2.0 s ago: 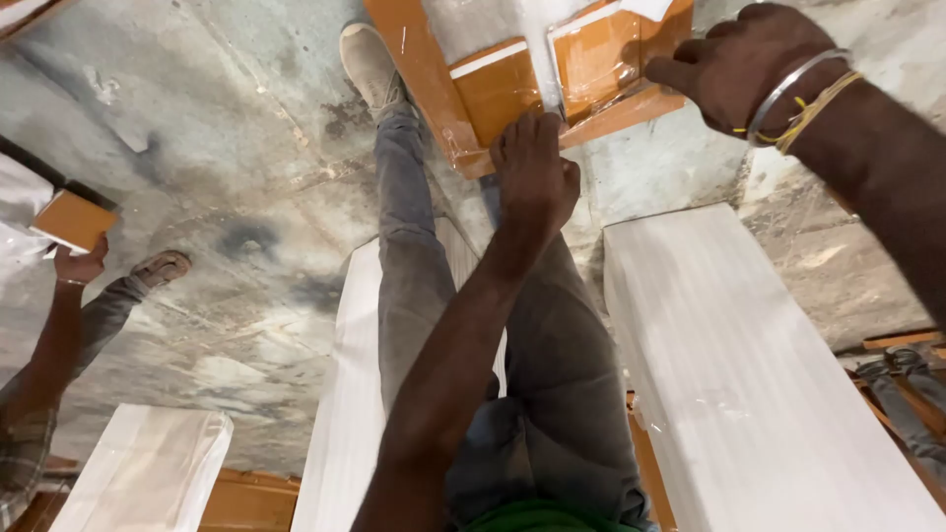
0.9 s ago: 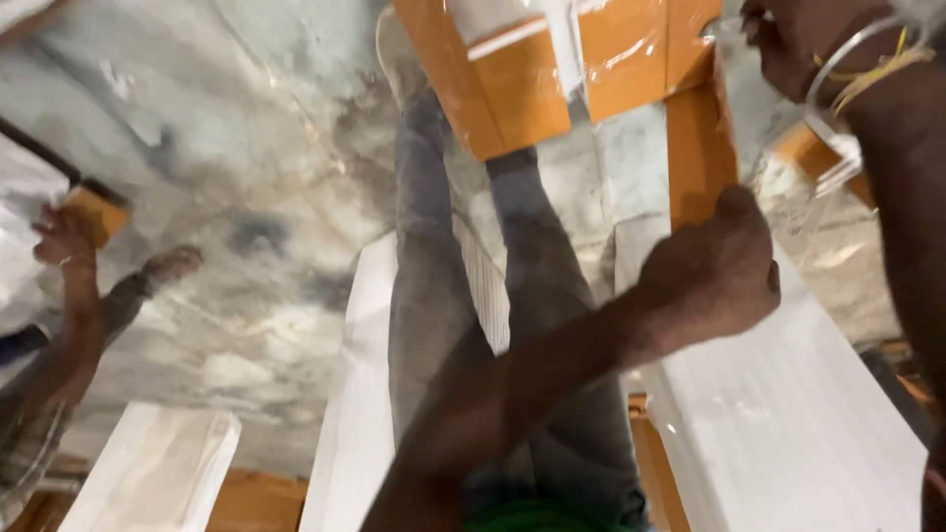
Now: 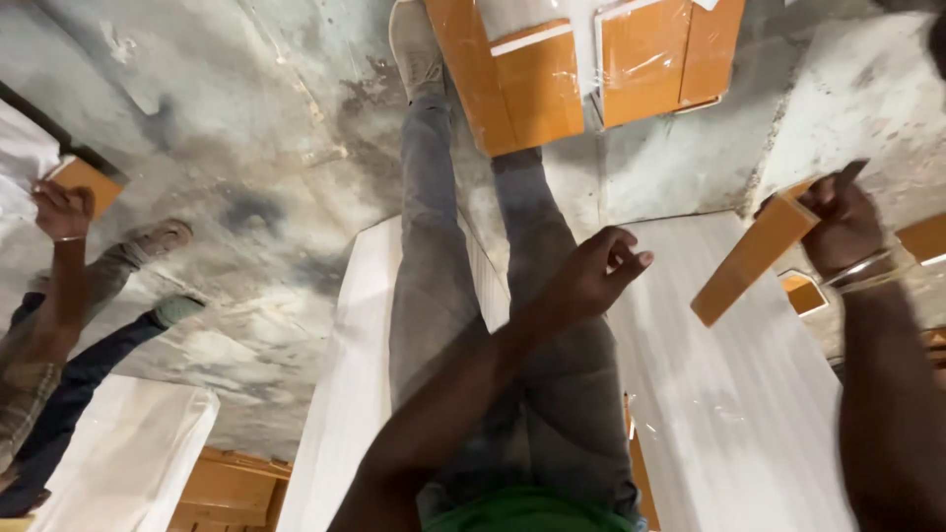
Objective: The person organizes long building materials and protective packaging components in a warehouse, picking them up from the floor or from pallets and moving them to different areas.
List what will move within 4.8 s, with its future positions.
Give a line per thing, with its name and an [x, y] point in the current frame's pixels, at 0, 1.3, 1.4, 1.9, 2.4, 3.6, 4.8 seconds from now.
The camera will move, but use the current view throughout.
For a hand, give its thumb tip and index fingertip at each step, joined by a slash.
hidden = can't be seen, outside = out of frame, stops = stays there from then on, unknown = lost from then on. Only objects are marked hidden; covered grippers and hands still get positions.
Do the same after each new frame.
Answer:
short orange cardboard edge protector: [754, 259] [351, 153] [361, 157] [374, 164] [401, 197] [428, 238] [352, 217]
small metal cutter blade: [850, 174] outside outside [474, 7] [458, 30] [364, 187] [58, 230]
left hand: [653, 266]/[636, 249] [344, 203]/[293, 193] [344, 209]/[287, 200] [344, 204]/[307, 201] [379, 241]/[354, 244] [375, 295]/[367, 303] [174, 280]/[187, 279]
right hand: [801, 206]/[803, 221] [452, 4]/outside [459, 5]/outside [418, 11]/[476, 18] [412, 22]/[472, 18] [356, 201]/[373, 184] [54, 234]/[44, 219]

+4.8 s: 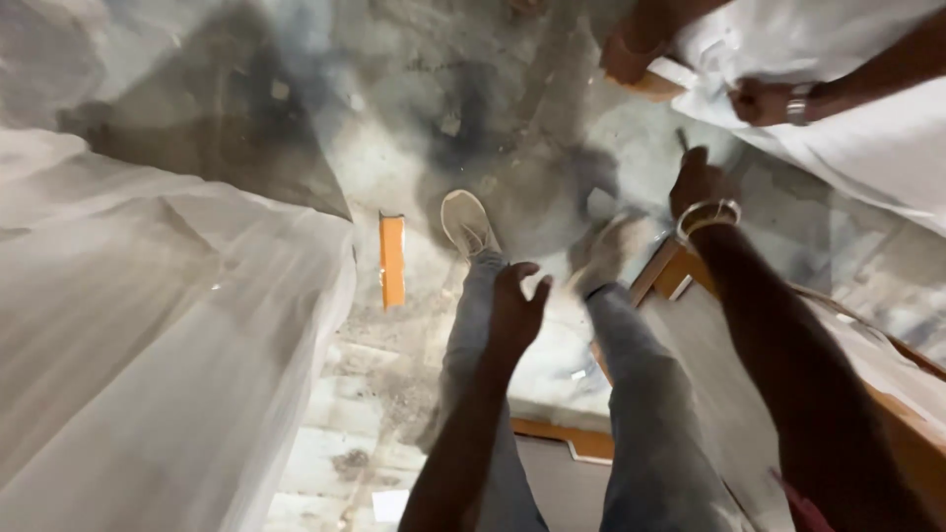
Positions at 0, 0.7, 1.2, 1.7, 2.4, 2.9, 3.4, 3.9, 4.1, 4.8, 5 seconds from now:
small metal cutter blade: [681, 140] hidden hidden [701, 111] [611, 183] [629, 187] [681, 150] [662, 71] [552, 49] outside outside
left hand: [546, 278]/[530, 266] [594, 265]/[576, 257] [594, 261]/[577, 252] [597, 254]/[579, 245] [588, 251]/[573, 245] [543, 255]/[531, 254] [494, 227]/[477, 224] [528, 103]/[515, 106] [457, 86]/[445, 84] [398, 2]/[387, 9] [435, 18]/[422, 18]
right hand: [685, 161]/[694, 161] [695, 106]/[717, 72] [698, 130]/[723, 90] [694, 141]/[717, 130] [612, 192]/[618, 197] [634, 197]/[634, 200] [690, 168]/[685, 179] [674, 90]/[671, 104] [555, 71]/[546, 88] [753, 3]/[754, 11] outside

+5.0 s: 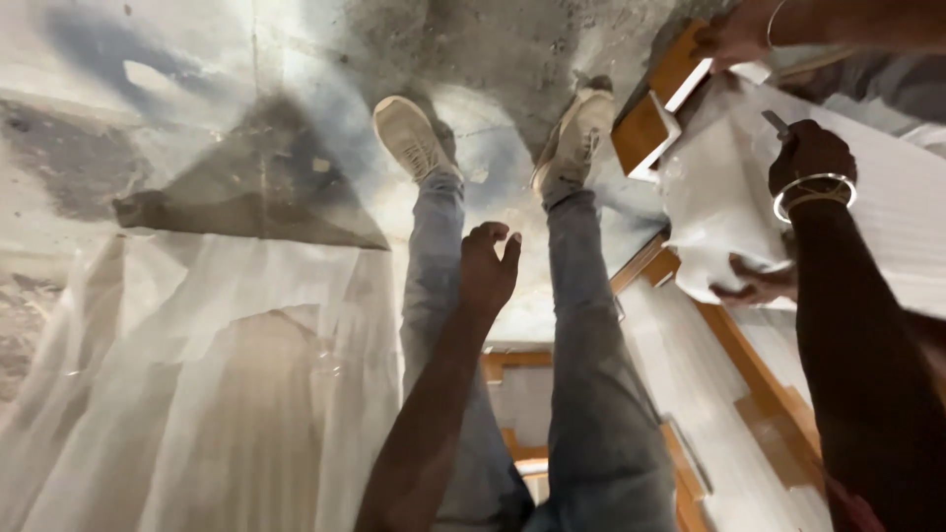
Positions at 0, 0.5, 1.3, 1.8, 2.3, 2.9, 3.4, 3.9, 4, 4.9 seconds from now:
orange cardboard end cap with white foam lining: [662, 100] [662, 100] [662, 100] [662, 100] [662, 100] [662, 100] [700, 74] [664, 104] [649, 113] [268, 120]
small metal cutter blade: [774, 123] [766, 92] [760, 84] [741, 94] [733, 129] hidden hidden hidden hidden hidden
left hand: [518, 238]/[506, 230] [589, 230]/[577, 220] [770, 105]/[744, 104] [748, 123]/[739, 127] [624, 203]/[615, 197] [529, 221]/[522, 215] [708, 87]/[696, 43] [703, 38]/[694, 19] [686, 51]/[672, 17] [151, 334]/[114, 338]
right hand: [789, 138]/[790, 141] [789, 105]/[792, 100] [791, 92]/[777, 88] [768, 106]/[765, 99] [728, 146]/[735, 146] [620, 288]/[623, 302] [650, 176]/[635, 187] [670, 161]/[650, 157] [656, 181]/[638, 174] [448, 262]/[471, 245]

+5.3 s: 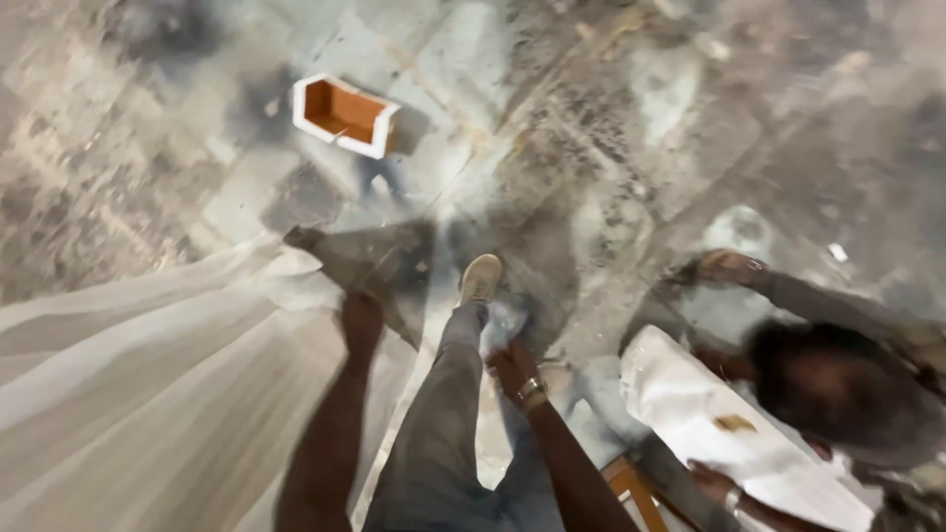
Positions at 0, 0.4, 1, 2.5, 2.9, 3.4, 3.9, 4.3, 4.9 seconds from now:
left hand: [370, 297]/[367, 300] [475, 394]/[471, 388] [530, 445]/[519, 429] outside outside outside outside outside outside
right hand: [494, 350]/[500, 354] outside outside outside outside outside outside outside outside

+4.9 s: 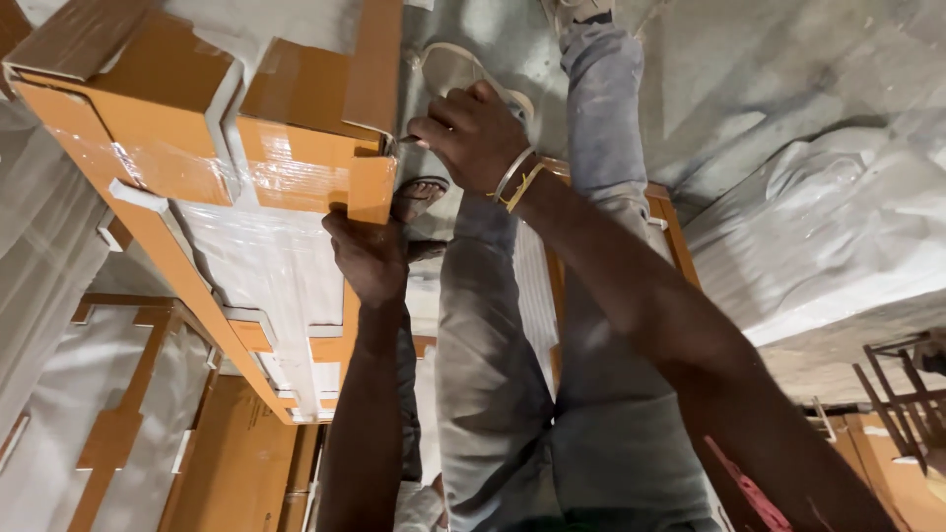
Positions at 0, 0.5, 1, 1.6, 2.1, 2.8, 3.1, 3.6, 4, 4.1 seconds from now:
small metal cutter blade: [404, 139] [388, 140] hidden hidden outside [202, 83] [36, 130] [87, 135] hidden hidden
long orange cardboard edge protector: [353, 303] [348, 320] [365, 340] [336, 380] [295, 373] stops
left hand: [389, 221]/[349, 207] [390, 221]/[358, 214] [417, 272]/[389, 270] [371, 318]/[332, 313] [348, 241]/[279, 228] [118, 219]/[126, 230] [105, 218]/[148, 238] [153, 218]/[201, 237] [107, 253]/[155, 248] [112, 253]/[152, 250]
right hand: [423, 141]/[417, 131] [416, 147]/[399, 127] [453, 98]/[449, 98] [698, 97]/[699, 99] outside outside [3, 118]/[28, 108] [63, 124]/[82, 122] outside outside

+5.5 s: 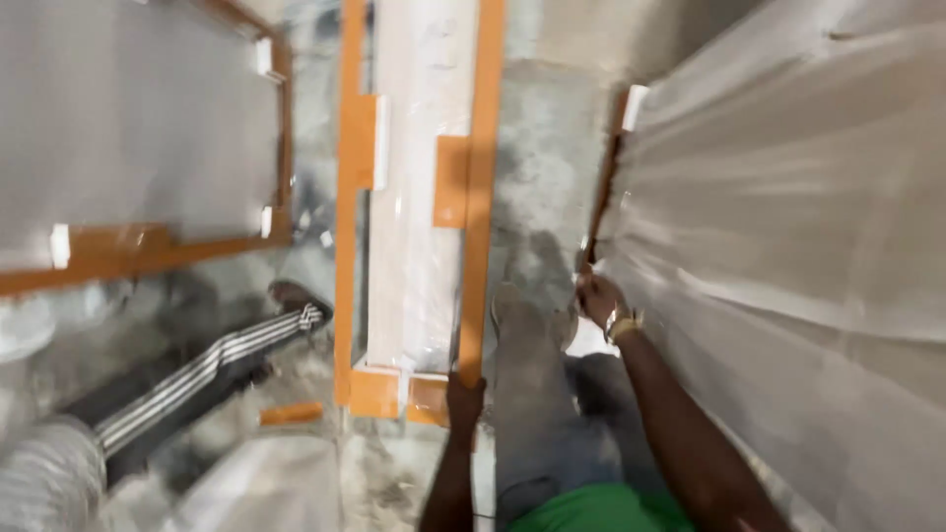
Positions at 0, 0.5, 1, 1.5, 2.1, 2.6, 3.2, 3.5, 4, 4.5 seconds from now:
small metal cutter blade: hidden [634, 237] [673, 110] outside outside outside outside outside outside hidden
left hand: [483, 378]/[463, 373] [426, 383]/[405, 378] [498, 108]/[490, 112] outside/[510, 2] outside outside outside outside outside outside
right hand: [580, 276]/[581, 295] [635, 232]/[633, 248] [676, 106]/[668, 118] outside outside outside outside outside outside outside

